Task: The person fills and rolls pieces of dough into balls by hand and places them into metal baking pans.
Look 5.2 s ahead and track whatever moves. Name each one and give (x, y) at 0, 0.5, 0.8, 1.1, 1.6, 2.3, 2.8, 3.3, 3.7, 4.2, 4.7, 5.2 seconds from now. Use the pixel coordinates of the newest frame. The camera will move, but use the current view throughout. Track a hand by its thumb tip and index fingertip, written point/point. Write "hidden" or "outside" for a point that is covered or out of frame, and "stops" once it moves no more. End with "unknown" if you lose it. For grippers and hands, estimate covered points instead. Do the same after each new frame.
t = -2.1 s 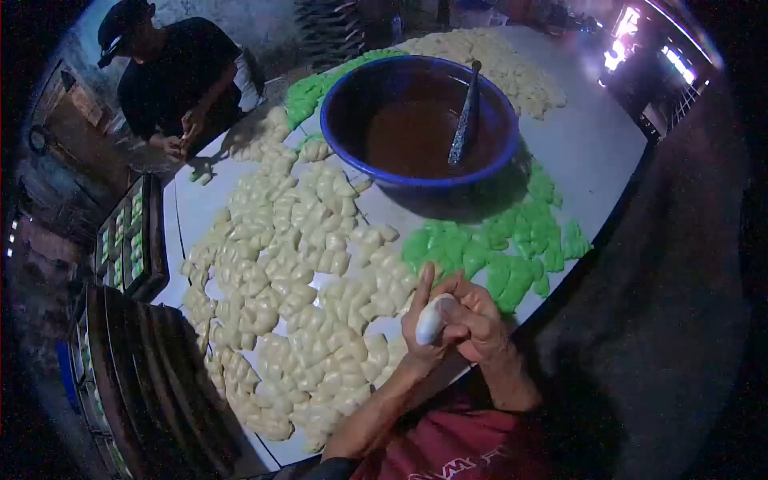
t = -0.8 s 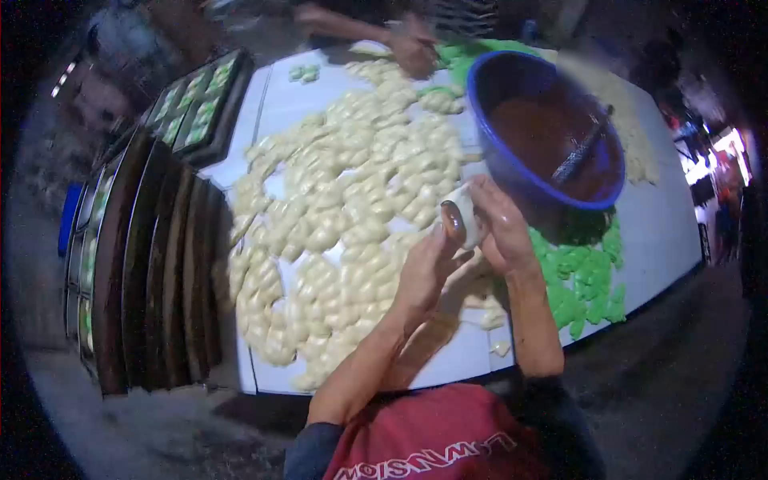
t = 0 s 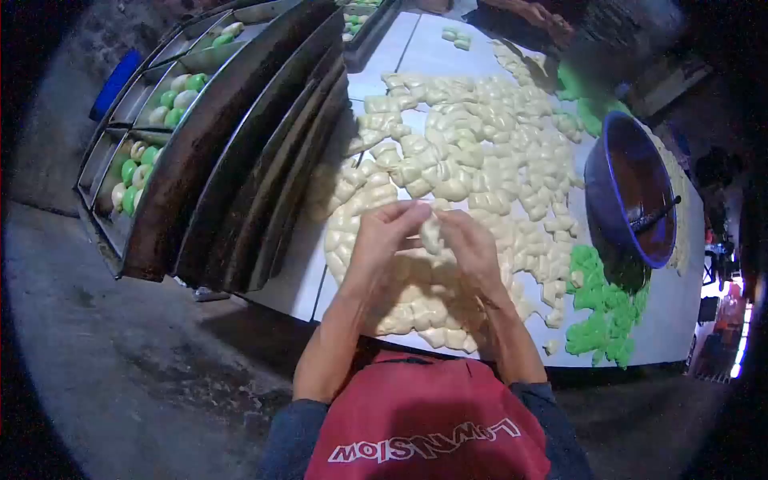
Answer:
white dough piece: (431, 233) (408, 232) (406, 229) (387, 220) (271, 30) (242, 25) hidden hidden hidden hidden hidden hidden
left hand: (424, 208)/(428, 207) (400, 227)/(409, 211) (403, 225)/(407, 213) (381, 213)/(382, 207) (307, 164)/(316, 147) (358, 244)/(363, 230) (360, 255)/(364, 248) (502, 296)/(497, 282) (584, 296)/(595, 290) (589, 304)/(598, 296) (587, 302)/(597, 300) (582, 302)/(591, 298)
right hand: (435, 238)/(430, 217) (416, 223)/(419, 207) (412, 200)/(414, 209) (397, 199)/(396, 198) (271, 30)/(284, 19) (242, 28)/(245, 21) (225, 25)/(226, 22) (573, 314)/(578, 308) (584, 308)/(595, 299) (599, 325)/(604, 320) (596, 313)/(603, 304) (607, 319)/(610, 314)

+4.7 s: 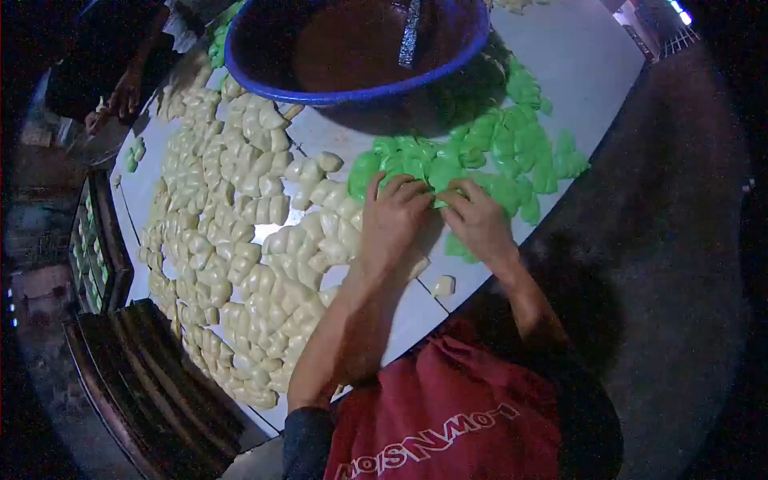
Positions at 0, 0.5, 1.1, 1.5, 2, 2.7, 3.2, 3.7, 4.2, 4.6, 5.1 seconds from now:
green dough piece: (449, 197) (475, 201) (494, 200) (496, 194) (507, 202) (426, 171) (349, 58) (349, 76) (241, 261) (197, 353) (181, 389)
left hand: (421, 215)/(432, 197) (417, 221)/(423, 201) (433, 223)/(430, 175) (459, 206)/(475, 185) (458, 233)/(451, 184) (442, 195)/(384, 127) (401, 179)/(394, 159) (368, 212)/(368, 194) (224, 280)/(245, 256) (201, 363)/(198, 347) (186, 400)/(180, 386)
right hand: (447, 211)/(443, 195) (472, 199)/(474, 182) (492, 205)/(497, 195) (488, 201)/(488, 187) (525, 201)/(502, 177) (424, 185)/(425, 163) (344, 57)/(343, 59) (334, 72)/(339, 76) (239, 256)/(226, 239) (212, 363)/(199, 352) (191, 396)/(183, 389)

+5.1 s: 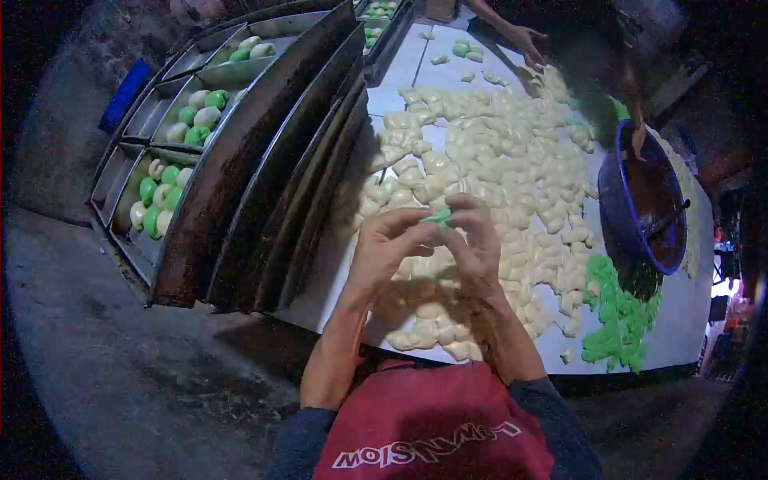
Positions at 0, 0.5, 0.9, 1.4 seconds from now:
green dough piece: (439, 217) (429, 221) (363, 113) hidden
left hand: (428, 229)/(432, 212) (421, 220)/(421, 208) (330, 146)/(348, 134) (399, 228)/(409, 210)
right hand: (440, 234)/(446, 221) (427, 207)/(430, 203) (376, 120)/(379, 98) (248, 44)/(254, 39)

